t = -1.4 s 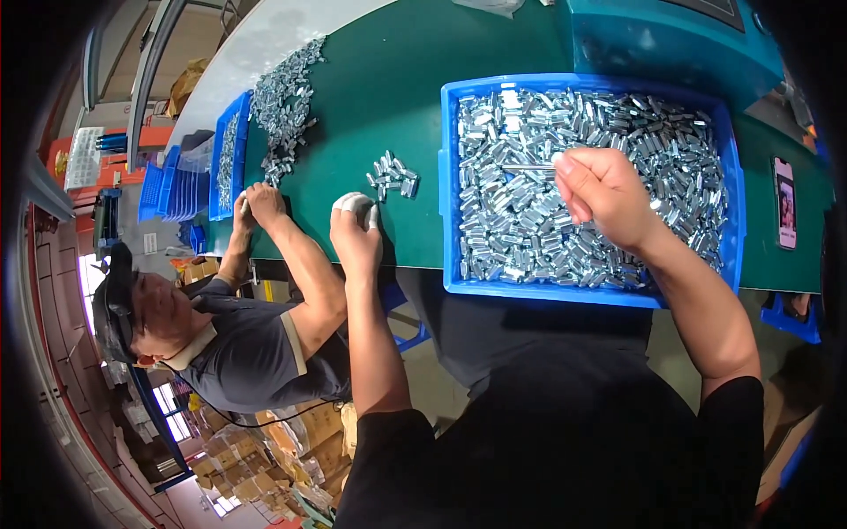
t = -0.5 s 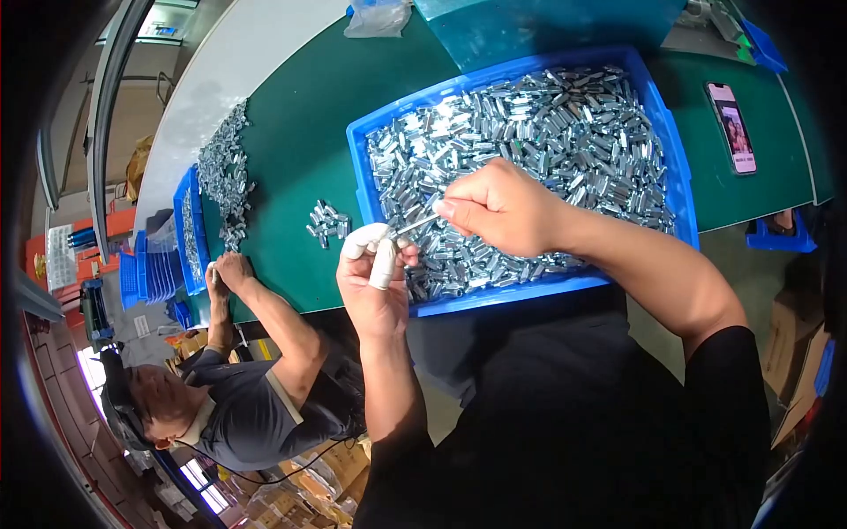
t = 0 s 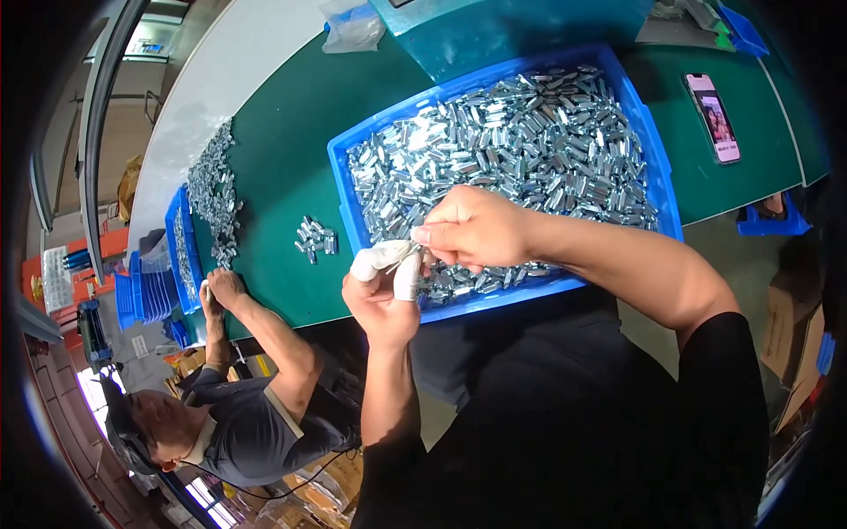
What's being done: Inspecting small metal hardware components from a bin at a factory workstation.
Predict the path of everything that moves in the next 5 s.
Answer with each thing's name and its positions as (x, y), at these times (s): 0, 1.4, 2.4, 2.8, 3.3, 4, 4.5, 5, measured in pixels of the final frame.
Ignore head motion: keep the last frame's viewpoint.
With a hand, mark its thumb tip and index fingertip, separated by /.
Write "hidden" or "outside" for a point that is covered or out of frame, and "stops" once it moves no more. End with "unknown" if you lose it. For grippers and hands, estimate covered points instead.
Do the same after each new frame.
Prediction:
thin steel gauge pin: (414, 247) (411, 198) (410, 226) (409, 237) (401, 202) (407, 239) (456, 169) (505, 103)
left hand: (415, 255)/(405, 247) (315, 263)/(308, 263) (381, 250)/(394, 254) (402, 244)/(395, 237) (401, 194)/(388, 163) (573, 147)/(573, 91) (617, 134)/(596, 90) (519, 190)/(505, 144)
right hand: (419, 236)/(455, 260) (434, 190)/(453, 216) (421, 263)/(430, 259) (413, 226)/(448, 257) (429, 187)/(453, 217) (443, 214)/(473, 245) (542, 143)/(520, 149) (520, 95)/(532, 153)

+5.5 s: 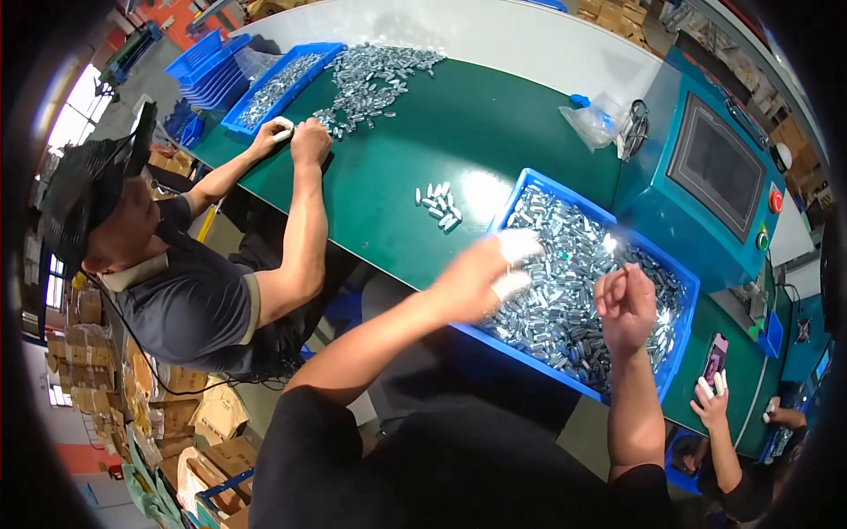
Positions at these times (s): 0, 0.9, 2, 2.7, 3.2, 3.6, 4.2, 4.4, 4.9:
thin steel gauge pin: (626, 271) hidden (531, 288) (593, 259) (575, 265) (552, 256) (543, 265) (537, 268) (528, 280)
small silver metal sleeve: hidden hidden hidden hidden hidden hidden (421, 212) (473, 246) (497, 269)
left hand: (523, 280)/(537, 246) (445, 232)/(454, 232) (512, 290)/(515, 275) (569, 273)/(575, 252) (417, 200)/(413, 182) (397, 202)/(396, 188) (423, 208)/(428, 204) (474, 252)/(481, 236) (505, 282)/(510, 259)
right hand: (638, 263)/(621, 295) (598, 277)/(591, 310) (545, 282)/(543, 319) (613, 268)/(597, 304) (600, 270)/(582, 307) (575, 261)/(559, 295) (561, 269)/(544, 294) (553, 273)/(540, 295) (527, 299)/(524, 314)

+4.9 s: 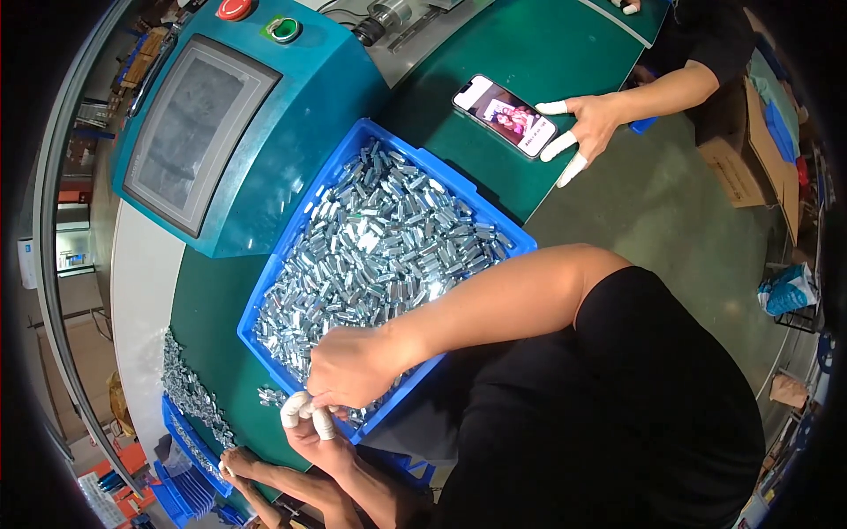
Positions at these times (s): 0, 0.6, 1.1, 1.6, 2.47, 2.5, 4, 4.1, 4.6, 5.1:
thin steel gauge pin: (310, 401) (274, 380) (275, 399) (289, 369) (312, 394) (313, 396) (291, 392) (288, 389) (284, 406) (287, 382)
small silver metal sleeve: (306, 410) (268, 409) hidden hidden hidden hidden hidden hidden hidden hidden
small silver metal sleeve: hidden hidden hidden hidden (315, 400) (314, 402) (289, 400) (286, 398) hidden hidden
left hand: (318, 404)/(302, 390) (258, 403)/(273, 401) (301, 334)/(288, 310) (275, 410)/(261, 407) (310, 410)/(300, 406) (315, 407)/(305, 403) (283, 402)/(282, 391) (273, 400)/(276, 386) (304, 307)/(289, 284) (261, 420)/(253, 415)
right hand: (324, 408)/(346, 398) (284, 361)/(309, 365) (288, 378)/(315, 378) (297, 349)/(331, 364) (317, 372)/(349, 366) (318, 373)/(350, 366) (300, 386)/(327, 379) (298, 383)/(325, 376) (305, 390)/(315, 383) (301, 366)/(332, 363)

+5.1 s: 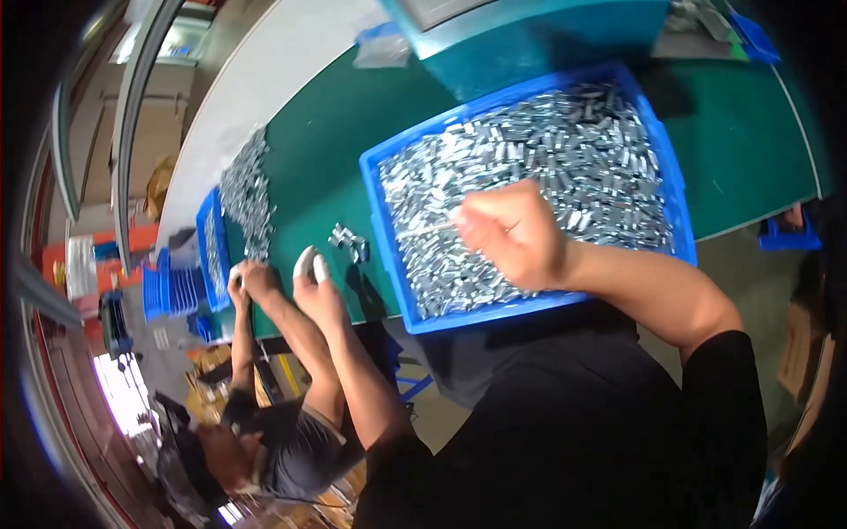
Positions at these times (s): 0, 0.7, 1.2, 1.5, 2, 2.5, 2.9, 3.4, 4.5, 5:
thin steel gauge pin: (426, 229) (431, 232) (419, 257) (427, 256) (424, 262) (409, 233) (411, 258) (422, 244) (433, 261) (433, 267)
small silver metal sleeve: hidden (347, 275) (392, 267) (410, 263) (407, 274) (362, 267) hidden hidden hidden hidden
left hand: (317, 255)/(311, 247) (359, 270)/(351, 264) (393, 272)/(382, 258) (409, 268)/(398, 256) (417, 273)/(407, 263) (350, 267)/(354, 258) (479, 216)/(469, 181) (333, 254)/(323, 244) (416, 276)/(411, 264) (417, 270)/(411, 268)
right hand: (461, 221)/(487, 240) (458, 211)/(485, 241) (448, 238)/(479, 252) (445, 247)/(473, 250) (432, 256)/(453, 284) (436, 219)/(451, 238) (447, 257)/(455, 258) (459, 232)/(487, 246) (449, 246)/(483, 252) (441, 273)/(469, 266)

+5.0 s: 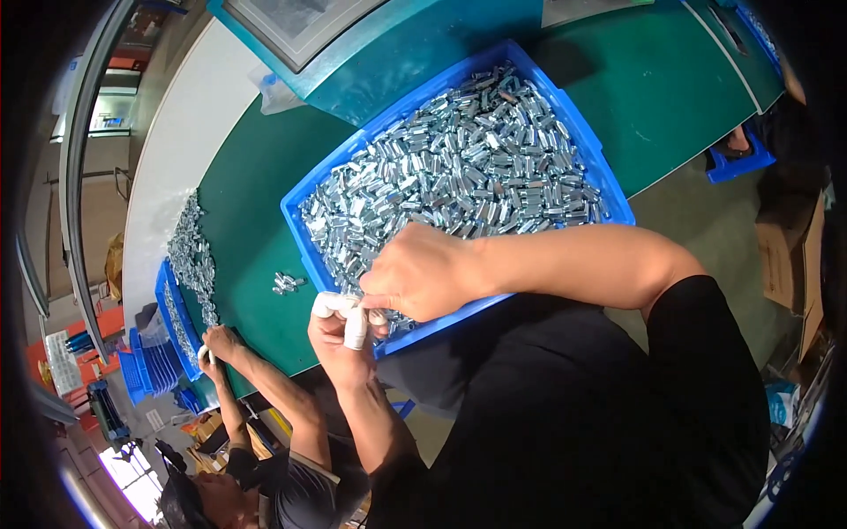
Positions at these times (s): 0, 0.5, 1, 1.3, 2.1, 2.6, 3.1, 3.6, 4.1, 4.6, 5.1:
thin steel gauge pin: (361, 298) (352, 298) (336, 307) (345, 324) (354, 311) (352, 298) (357, 300) (352, 294) (357, 303) (336, 285) (347, 291)
small silver metal sleeve: (356, 303) (345, 308) (320, 259) hidden hidden hidden hidden hidden hidden hidden hidden
small silver metal sleeve: hidden hidden hidden hidden hidden hidden (345, 303) (339, 304) (351, 319) (315, 306) hidden
left hand: (351, 303)/(345, 302) (354, 300)/(341, 292) (329, 256)/(324, 244) (379, 224)/(362, 186) (384, 235)/(366, 199) (292, 309)/(285, 302) (338, 308)/(326, 295) (344, 309)/(330, 298) (366, 306)/(356, 306) (304, 304)/(316, 297) (272, 290)/(261, 281)
right hand: (370, 302)/(397, 288) (358, 288)/(384, 296) (360, 289)/(398, 285) (365, 313)/(400, 302) (381, 295)/(412, 290) (373, 283)/(413, 280) (373, 277)/(409, 276) (370, 276)/(403, 276) (364, 297)/(393, 308) (360, 268)/(399, 275) (372, 269)/(412, 278)

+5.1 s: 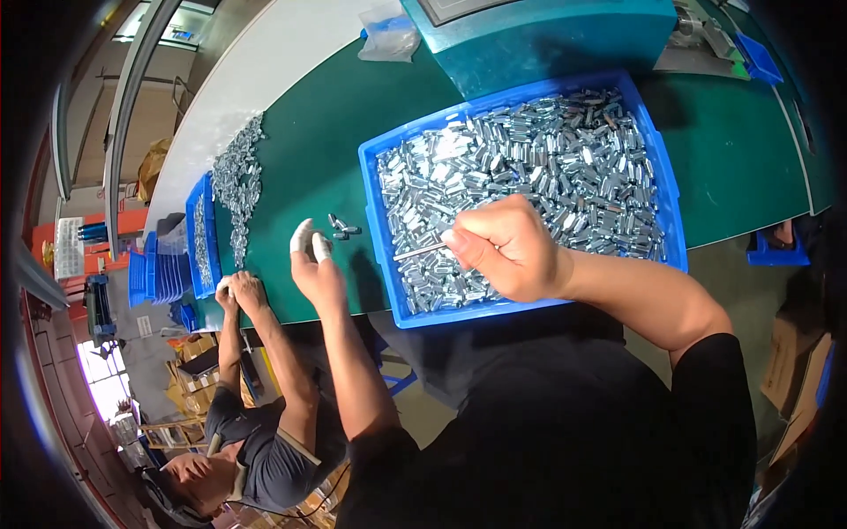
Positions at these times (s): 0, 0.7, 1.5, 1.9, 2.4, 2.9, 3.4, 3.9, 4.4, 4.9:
thin steel gauge pin: (420, 250) (417, 258) (419, 260) (419, 264) (418, 258) (417, 253) (412, 242) (403, 227) (409, 229) (414, 231)
small silver metal sleeve: hidden (396, 267) (402, 269) (405, 268) (405, 261) (396, 263) (383, 250) hidden hidden hidden
left hand: (319, 231)/(310, 219) (393, 273)/(386, 258) (399, 276)/(393, 264) (403, 269)/(392, 256) (405, 262)/(397, 259) (411, 258)/(401, 248) (383, 242)/(390, 240) (443, 213)/(440, 188) (320, 256)/(310, 243) (342, 252)/(334, 245)
right hand: (455, 236)/(485, 257) (442, 244)/(472, 260) (438, 251)/(473, 254) (434, 261)/(463, 261) (423, 261)/(453, 264) (425, 241)/(451, 264) (428, 225)/(449, 242) (439, 213)/(441, 226) (442, 218)/(457, 245) (444, 216)/(464, 245)

